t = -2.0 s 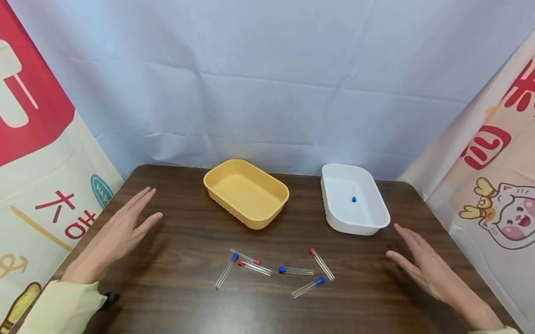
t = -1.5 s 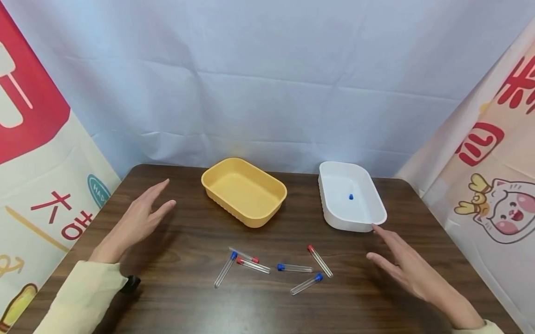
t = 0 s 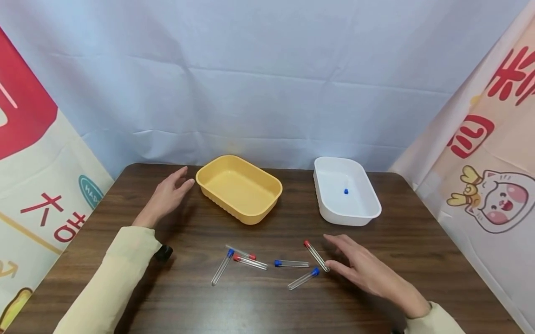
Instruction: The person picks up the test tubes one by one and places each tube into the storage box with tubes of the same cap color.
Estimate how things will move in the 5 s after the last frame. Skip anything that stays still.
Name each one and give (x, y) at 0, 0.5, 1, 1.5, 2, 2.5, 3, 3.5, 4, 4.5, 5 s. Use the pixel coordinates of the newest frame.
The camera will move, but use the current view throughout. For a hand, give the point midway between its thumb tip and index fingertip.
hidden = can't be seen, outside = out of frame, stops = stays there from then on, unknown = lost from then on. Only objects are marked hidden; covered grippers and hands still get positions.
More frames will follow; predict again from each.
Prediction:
yellow storage box: (239, 189) (239, 189) (239, 189) (239, 190) (235, 192) (231, 196) (228, 200) stops
left hand: (196, 172) (203, 170) (209, 171) (207, 174) (203, 179) (198, 187) (195, 196) (193, 201) (193, 205) (193, 207) (198, 208)
right hand: (330, 248) (327, 251) (323, 250) (320, 250) (319, 248) (319, 244) (320, 242) (319, 245) stops

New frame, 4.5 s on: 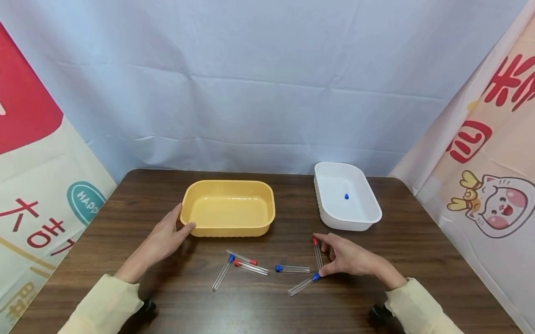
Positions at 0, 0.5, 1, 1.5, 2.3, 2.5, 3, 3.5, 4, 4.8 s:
red-capped test tube: (318, 255) (317, 255) (319, 255) (320, 256) (321, 255) (320, 251) (310, 241) (293, 224) (280, 210) (257, 196)
right hand: (321, 253) (320, 252) (320, 253) (323, 254) (324, 256) (324, 252) (313, 242) (297, 225) (285, 211) (261, 196)

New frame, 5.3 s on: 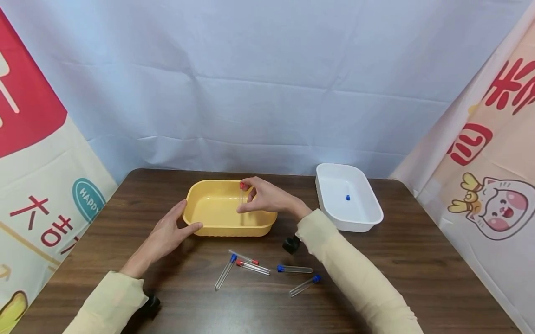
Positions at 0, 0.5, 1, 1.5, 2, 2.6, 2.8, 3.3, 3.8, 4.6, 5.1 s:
red-capped test tube: (242, 197) (231, 201) (223, 206) (217, 208) (214, 212) stops
right hand: (245, 198) (234, 204) (227, 209) (222, 213) (219, 212) (224, 197) (228, 192) (251, 206) (270, 238) (266, 269) (263, 276)

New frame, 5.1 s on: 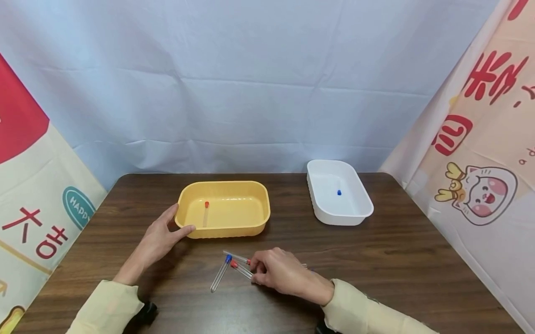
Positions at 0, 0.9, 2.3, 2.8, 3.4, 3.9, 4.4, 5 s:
red-capped test tube: (245, 273) (244, 287) (243, 290) (245, 291) (246, 295) (245, 286) (247, 260) (247, 231)
right hand: (257, 274) (246, 285) (244, 290) (247, 294) (248, 298) (247, 288) (249, 261) (250, 231)

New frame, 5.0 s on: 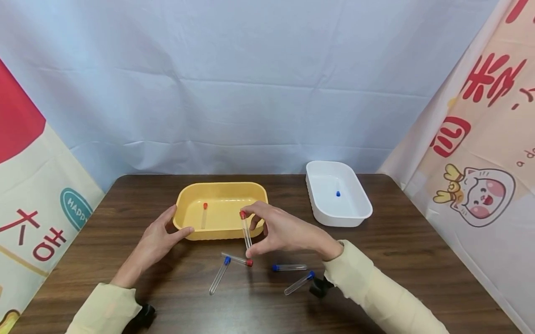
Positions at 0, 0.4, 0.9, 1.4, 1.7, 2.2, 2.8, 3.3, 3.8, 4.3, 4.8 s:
red-capped test tube: (247, 233) (244, 218) (238, 204) (233, 194) (231, 190) (227, 188) (222, 197) (218, 204) (215, 208) stops
right hand: (250, 233) (248, 219) (241, 203) (237, 195) (235, 192) (230, 190) (227, 196) (221, 207) (220, 212) (218, 216) (219, 216)

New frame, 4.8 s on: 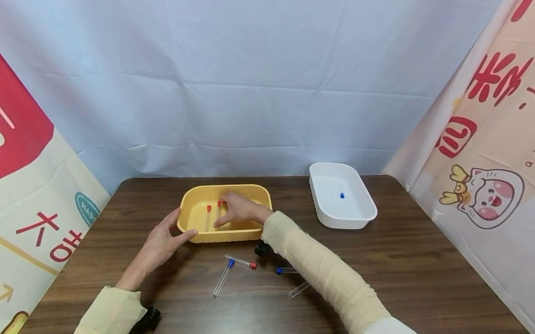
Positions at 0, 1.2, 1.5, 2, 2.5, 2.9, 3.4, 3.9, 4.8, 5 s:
right hand: (224, 218) (228, 199) (234, 197) (246, 208) (258, 224) (259, 239) (257, 250) (254, 258) (253, 264) (253, 266)

